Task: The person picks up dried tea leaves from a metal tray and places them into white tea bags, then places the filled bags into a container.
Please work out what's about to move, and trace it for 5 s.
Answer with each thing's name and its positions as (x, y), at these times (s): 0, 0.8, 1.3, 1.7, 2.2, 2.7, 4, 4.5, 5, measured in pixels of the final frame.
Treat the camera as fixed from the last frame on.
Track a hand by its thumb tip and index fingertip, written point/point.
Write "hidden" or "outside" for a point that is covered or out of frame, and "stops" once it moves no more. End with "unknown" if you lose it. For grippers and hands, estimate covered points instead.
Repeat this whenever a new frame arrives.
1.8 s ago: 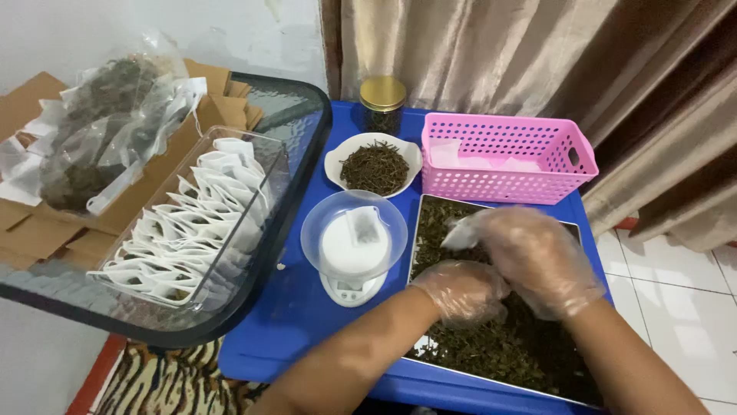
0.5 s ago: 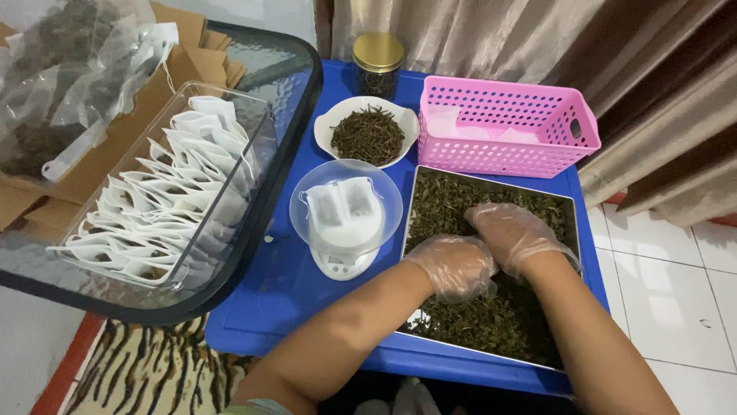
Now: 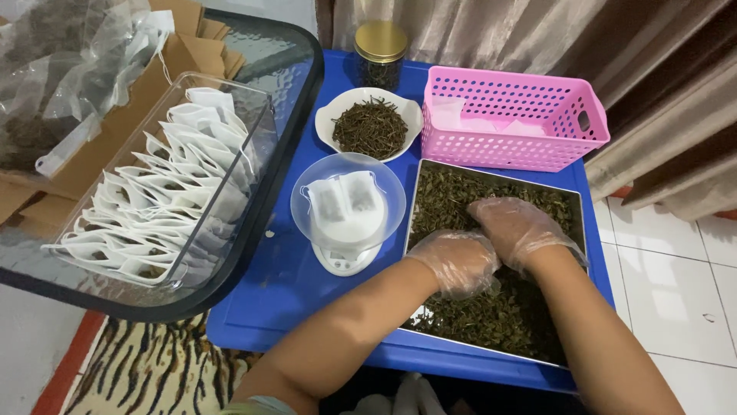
white drawstring tea bag: hidden hidden hidden hidden hidden (504, 120) (508, 216) (532, 196) (525, 207)
left hand: (491, 276)/(473, 280) (491, 292)/(471, 287) (499, 272)/(509, 244) (494, 283)/(490, 263) (498, 275)/(480, 262) (491, 278)/(490, 257) (505, 214)/(500, 217) (538, 220)/(526, 225) (522, 230)/(511, 234)
right hand: (483, 228)/(479, 227) (466, 245)/(459, 235) (510, 201)/(499, 199) (458, 105)/(455, 108) (456, 141)/(453, 123) (524, 122)/(521, 119) (519, 224)/(518, 213) (546, 207)/(552, 203) (528, 233)/(523, 231)

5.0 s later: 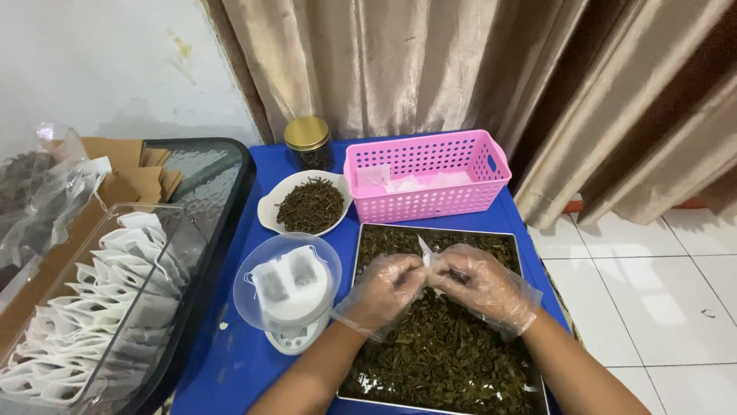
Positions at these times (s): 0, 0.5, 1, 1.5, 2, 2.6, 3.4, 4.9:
white drawstring tea bag: (426, 254) (430, 274) (427, 268) (421, 258) (424, 258) (423, 260) (422, 278) (406, 268)
left hand: (428, 275)/(424, 280) (435, 275)/(419, 296) (427, 275)/(424, 280) (428, 279)/(431, 279) (428, 280)/(426, 283) (425, 274)/(418, 295) (421, 276)/(419, 289) (412, 269)/(400, 283)
right hand: (432, 277)/(429, 277) (434, 289)/(436, 285) (433, 273)/(433, 267) (434, 277)/(431, 272) (435, 274)/(434, 274) (436, 284)/(433, 280) (436, 299)/(424, 299) (432, 294)/(406, 264)

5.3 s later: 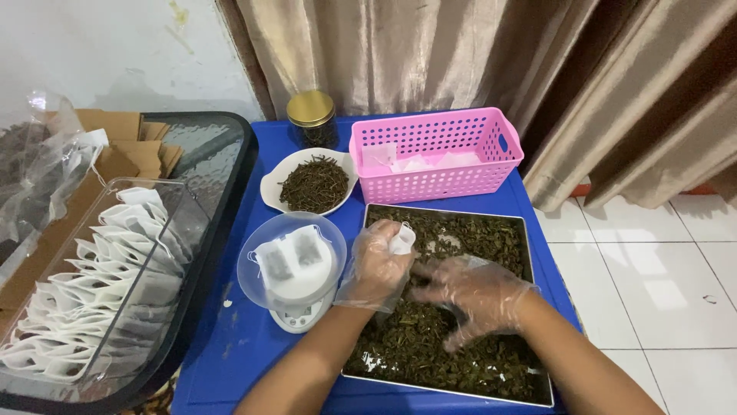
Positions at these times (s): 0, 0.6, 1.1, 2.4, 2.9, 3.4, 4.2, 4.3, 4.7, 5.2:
white drawstring tea bag: (402, 240) (409, 244) (419, 259) (415, 259) (422, 260) (425, 260) (428, 260) (430, 252) (429, 263) (405, 238)
pinch of dried tea leaves: hidden (454, 257) (451, 244) (429, 261) hidden hidden hidden hidden hidden hidden
left hand: (411, 246)/(408, 241) (415, 244)/(415, 241) (425, 267)/(421, 261) (435, 270)/(421, 261) (437, 276)/(433, 251) (435, 271)/(435, 254) (446, 277)/(447, 254) (440, 277)/(437, 227) (439, 277)/(447, 244) (420, 240)/(416, 236)
right hand: (449, 351)/(411, 294) (447, 269)/(434, 262) (457, 261)/(441, 238) (434, 274)/(420, 258) (450, 248)/(446, 230) (446, 244)/(446, 235) (442, 252)/(439, 253) (445, 246)/(460, 257) (437, 254)/(439, 247) (445, 264)/(438, 252)

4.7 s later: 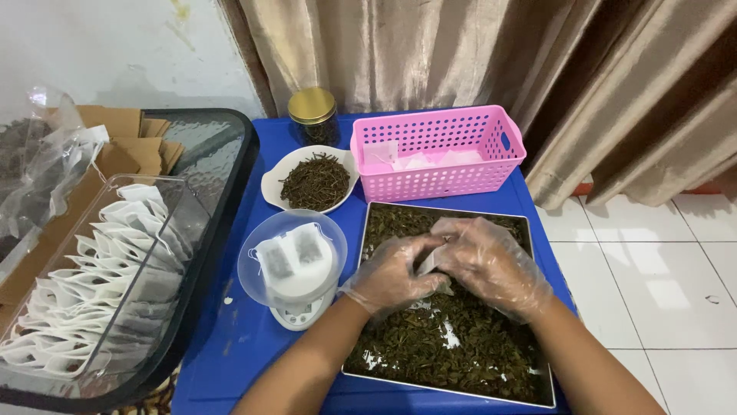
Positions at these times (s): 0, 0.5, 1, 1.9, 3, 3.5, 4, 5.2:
white drawstring tea bag: (430, 261) (406, 235) (401, 230) (395, 227) (420, 253) stops
pinch of dried tea leaves: hidden hidden hidden hidden (468, 246) (448, 246) (449, 240) (431, 248)
left hand: (440, 275)/(448, 242) (421, 237)/(417, 233) (419, 236)/(413, 232) (409, 231)/(404, 228) (429, 268)/(425, 253) (437, 269)/(433, 253) (435, 269)/(424, 257) (436, 266)/(437, 253)
right hand: (438, 252)/(440, 245) (446, 261)/(439, 250) (447, 287)/(451, 269) (408, 318)/(400, 293) (452, 262)/(447, 252) (445, 261)/(439, 248) (456, 252)/(442, 225) (441, 252)/(437, 250)

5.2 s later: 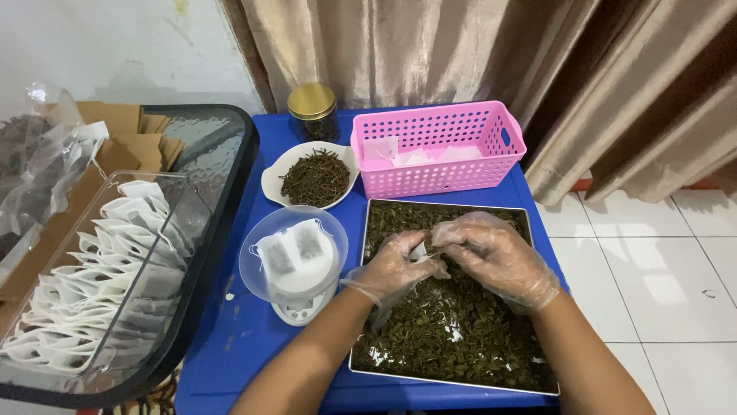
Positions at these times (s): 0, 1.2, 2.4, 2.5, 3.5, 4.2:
white drawstring tea bag: (419, 251) (426, 245) (429, 236) (431, 238) (435, 243) (434, 250)
left hand: (438, 263)/(439, 250) (442, 255)/(436, 252) (431, 250)/(431, 235) (434, 248)/(433, 237) (424, 237)/(421, 236) (430, 242)/(428, 242)
right hand: (444, 249)/(440, 247) (449, 234)/(447, 231) (447, 236)/(440, 227) (449, 234)/(445, 227) (461, 240)/(452, 240) (449, 247)/(444, 251)

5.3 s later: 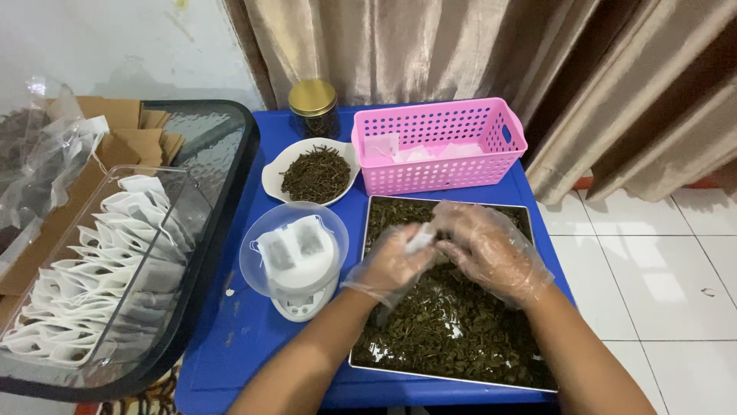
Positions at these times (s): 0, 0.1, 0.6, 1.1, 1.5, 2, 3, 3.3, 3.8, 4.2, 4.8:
white drawstring tea bag: (421, 239) (408, 225) (399, 222) (411, 228) (421, 243) (421, 245) (423, 249) (425, 250) (422, 252) (426, 242) (436, 232)
left hand: (431, 248)/(432, 240) (426, 234)/(422, 231) (418, 224)/(412, 226) (424, 236)/(421, 227) (443, 249)/(426, 246) (441, 252)/(419, 251) (442, 255)/(426, 252) (446, 254)/(437, 253) (446, 258)/(440, 253) (437, 259)/(432, 247) (444, 252)/(445, 235)
right hand: (445, 240)/(430, 231) (453, 235)/(446, 223) (449, 314)/(417, 290) (445, 242)/(438, 231) (446, 239)/(446, 213) (440, 238)/(436, 215) (445, 245)/(439, 237) (461, 239)/(439, 233) (432, 260)/(432, 257) (443, 249)/(434, 242) (448, 237)/(451, 219)

